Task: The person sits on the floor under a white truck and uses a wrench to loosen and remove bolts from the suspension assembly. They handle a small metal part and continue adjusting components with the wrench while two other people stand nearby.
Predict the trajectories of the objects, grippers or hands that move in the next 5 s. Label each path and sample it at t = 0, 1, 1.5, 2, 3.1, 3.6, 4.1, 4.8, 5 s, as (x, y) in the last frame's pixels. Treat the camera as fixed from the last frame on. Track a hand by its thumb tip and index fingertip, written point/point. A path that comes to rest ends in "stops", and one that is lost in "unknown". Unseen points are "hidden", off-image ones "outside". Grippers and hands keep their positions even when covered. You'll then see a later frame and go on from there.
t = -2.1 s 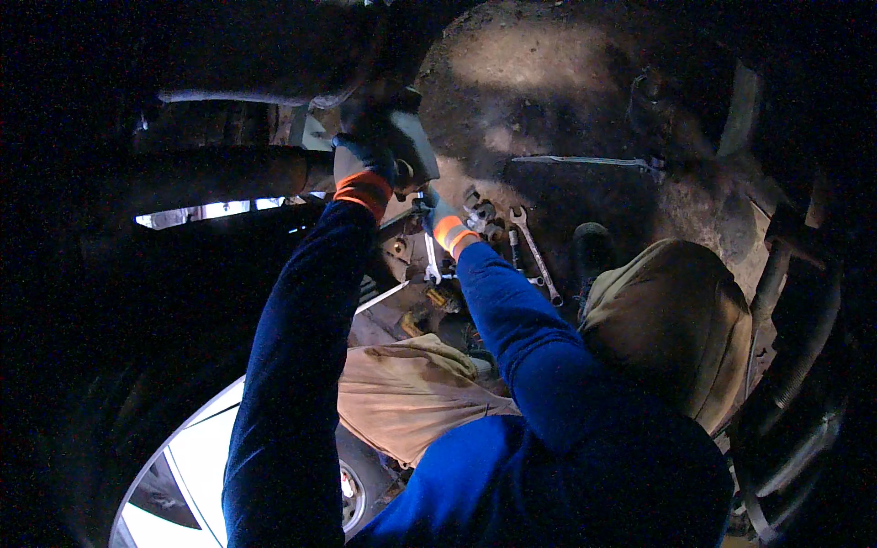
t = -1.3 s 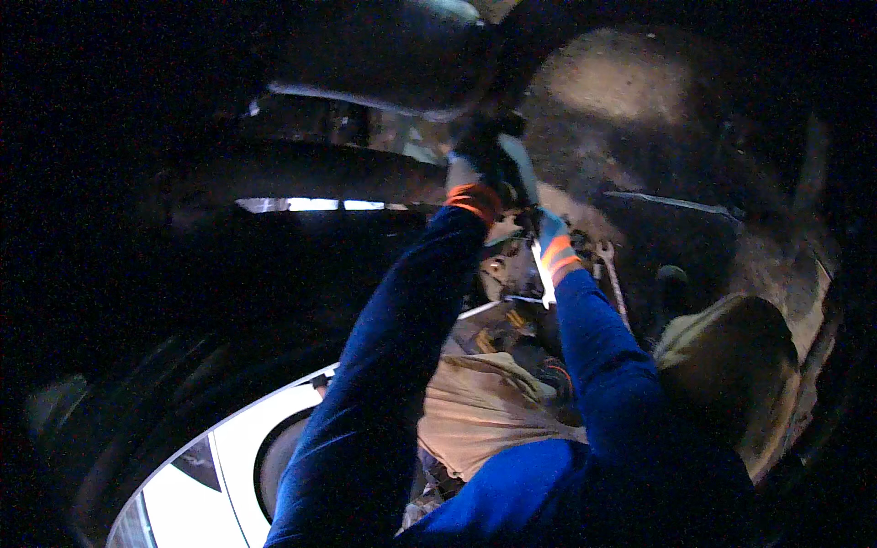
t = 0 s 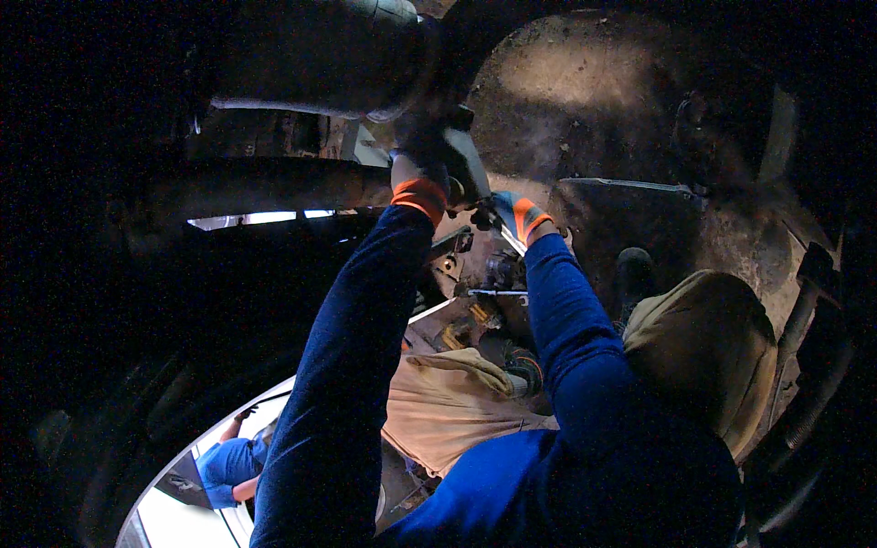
silver combination wrench: (511, 238) (521, 230) (483, 257) (481, 258) (476, 252) (526, 254) (514, 324) (414, 373) (402, 375)
round orange bushing with washer: hidden hidden hidden hidden hidden (505, 228) (474, 342) (372, 385) (361, 393)
left hand: (438, 141)/(444, 131) (455, 138)/(454, 129) (440, 153)/(437, 141) (443, 150)/(440, 144) (440, 158)/(430, 143) (448, 158)/(441, 140) (448, 327)/(459, 326) (348, 371)/(361, 370) (337, 377)/(351, 379)
right hand: (486, 210)/(483, 207) (493, 207)/(486, 207) (481, 195)/(472, 199) (477, 201)/(472, 206) (487, 195)/(477, 190) (506, 210)/(502, 213) (463, 332)/(472, 332) (354, 391)/(355, 367) (347, 397)/(342, 372)

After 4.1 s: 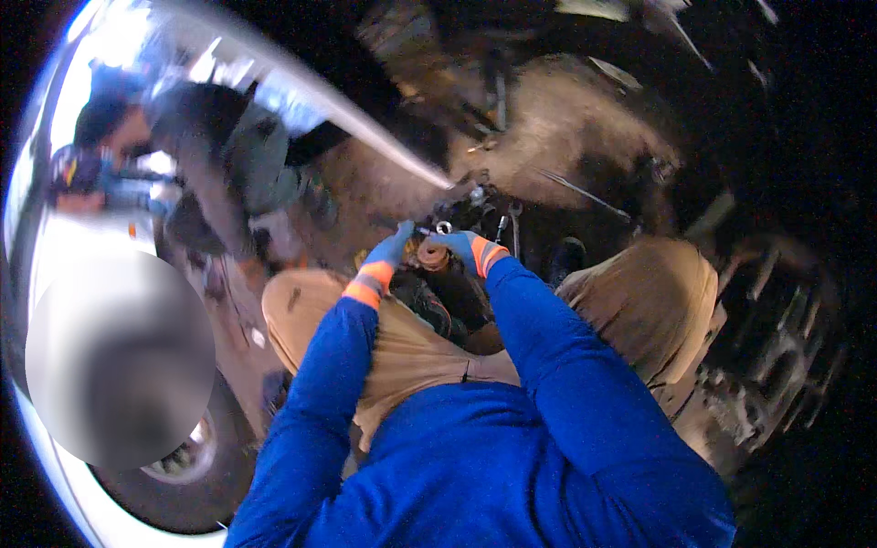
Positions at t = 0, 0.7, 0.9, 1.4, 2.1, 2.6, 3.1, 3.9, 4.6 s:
silver combination wrench: (460, 263) (383, 241) (371, 236) (361, 217) (385, 209) (388, 215) (512, 232) (501, 250) (501, 250)
round orange bushing with washer: (433, 255) (323, 244) (319, 241) (326, 250) (333, 249) (342, 244) (355, 228) (368, 215) (379, 211)
small metal nut: hidden (346, 218) (328, 215) (318, 217) (335, 214) (338, 209) hidden hidden (500, 175)
left hand: (417, 228)/(420, 236) (301, 216)/(322, 220) (298, 210)/(320, 216) (311, 216)/(332, 213) (316, 214)/(339, 211) (323, 211)/(341, 207) (324, 211)/(343, 209) (353, 208)/(360, 203) (370, 210)/(374, 191)
right hand: (435, 236)/(433, 246) (346, 215)/(340, 200) (327, 222)/(328, 195) (322, 226)/(318, 179) (335, 223)/(341, 189) (341, 217)/(342, 197) (487, 239)/(496, 236) (514, 149)/(526, 145) (506, 177)/(510, 158)

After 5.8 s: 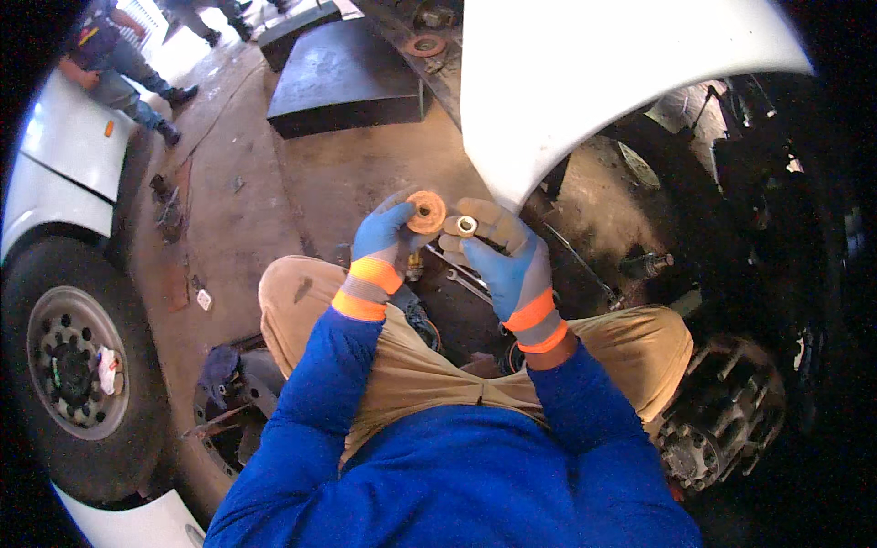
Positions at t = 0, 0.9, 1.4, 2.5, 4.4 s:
round orange bushing with washer: (425, 212) (428, 214) (478, 218) (532, 210) (504, 169)
left hand: (409, 205)/(419, 192) (410, 206)/(428, 201) (474, 217)/(473, 192) (475, 268)/(473, 264) (448, 276)/(442, 261)
right hand: (468, 241)/(463, 207) (484, 227)/(476, 210) (516, 237)/(507, 212) (529, 216)/(532, 209) (495, 182)/(495, 174)

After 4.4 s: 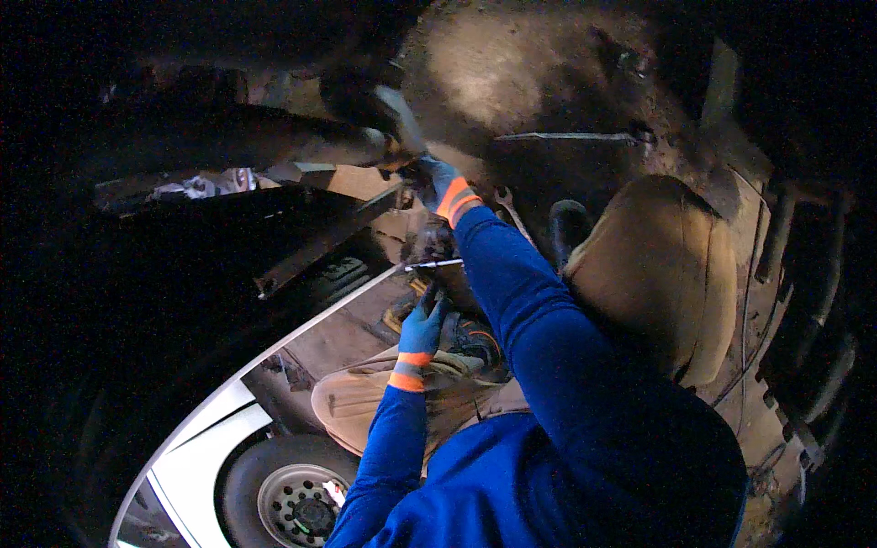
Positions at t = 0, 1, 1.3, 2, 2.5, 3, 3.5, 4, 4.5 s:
left hand: (440, 305)/(432, 289) (320, 372)/(310, 364) stops
right hand: (406, 178)/(399, 171) (440, 150)/(429, 153) (437, 153)/(426, 157) (443, 143)/(431, 148) (449, 142)/(434, 145) (429, 150)/(410, 153) stops

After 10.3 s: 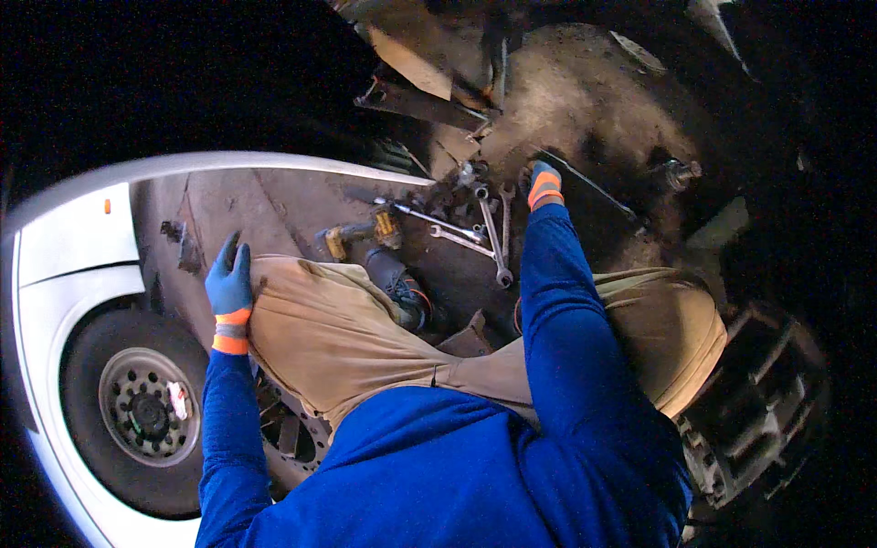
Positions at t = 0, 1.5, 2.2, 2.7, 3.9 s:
silver combination wrench: (492, 236) (386, 171) (402, 168) (455, 161) (468, 160)
left hand: (240, 254)/(232, 240) (222, 261)/(217, 247) (228, 267)/(219, 249) (232, 257)/(222, 243) (227, 258)/(219, 246)
right hand: (516, 163)/(515, 166) (399, 151)/(395, 145) (416, 139)/(415, 131) (445, 139)/(444, 139) (450, 137)/(450, 129)

